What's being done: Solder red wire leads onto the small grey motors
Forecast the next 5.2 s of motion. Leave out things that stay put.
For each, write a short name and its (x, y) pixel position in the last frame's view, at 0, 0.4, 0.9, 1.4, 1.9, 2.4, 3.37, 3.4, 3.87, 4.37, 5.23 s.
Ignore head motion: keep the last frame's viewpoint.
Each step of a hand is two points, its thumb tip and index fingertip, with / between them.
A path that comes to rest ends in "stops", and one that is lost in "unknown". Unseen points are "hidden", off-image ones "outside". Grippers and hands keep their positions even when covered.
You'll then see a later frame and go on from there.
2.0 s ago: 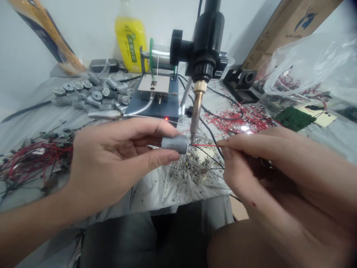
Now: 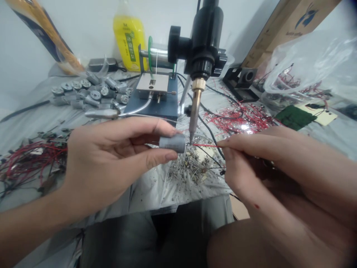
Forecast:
small grey motor: (172, 144) (173, 144) (174, 144) (173, 144) (172, 144) (172, 144) (172, 144) (172, 144) (172, 145) (172, 148) (165, 157)
red wire lead: (205, 145) (206, 146) (206, 145) (206, 146) (205, 146) (206, 146) (203, 147) (203, 147) (204, 147) (206, 147) (232, 142)
left hand: (172, 152)/(180, 133) (175, 151)/(181, 134) (178, 153)/(181, 134) (178, 153)/(182, 133) (176, 153)/(183, 133) (175, 153)/(182, 134) (174, 150)/(178, 135) (174, 150)/(178, 134) (178, 152)/(178, 136) (176, 154)/(174, 138) unknown
right hand: (231, 147)/(220, 157) (239, 146)/(227, 163) (213, 146)/(213, 141) (227, 146)/(218, 156) (234, 149)/(225, 160) (233, 146)/(217, 161) (230, 148)/(220, 160) (229, 148)/(220, 160) (228, 149)/(218, 159) (234, 154)/(226, 160) (254, 151)/(253, 147)

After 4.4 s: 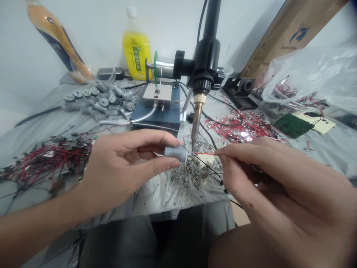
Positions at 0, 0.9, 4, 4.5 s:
small grey motor: (175, 153) (167, 161) stops
red wire lead: (206, 153) (230, 149) (240, 143) (251, 149)
solder feed tube with metal nozzle: (116, 122) hidden hidden (116, 102)
right hand: (232, 161)/(225, 166) (250, 158)/(249, 155) (255, 149)/(252, 151) (267, 157)/(265, 153)

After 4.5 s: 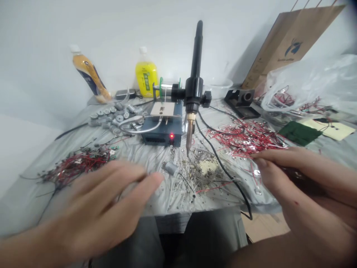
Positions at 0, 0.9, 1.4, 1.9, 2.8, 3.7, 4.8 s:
small grey motor: (171, 168) (177, 161) (177, 156) stops
red wire lead: (243, 156) (213, 160) (204, 159) (201, 158) (198, 158) (201, 158) (198, 157)
left hand: (135, 179)/(164, 173) (172, 162)/(176, 158) (172, 158)/(175, 149) (169, 161)/(175, 152) (168, 163)/(172, 155) (168, 160)/(174, 153) (174, 159)/(174, 150)
right hand: (257, 163)/(256, 160) (234, 167)/(226, 166) (226, 168)/(219, 166) (218, 166)/(213, 163) (216, 164)/(208, 165) (219, 162)/(215, 164) (197, 158)/(198, 149)

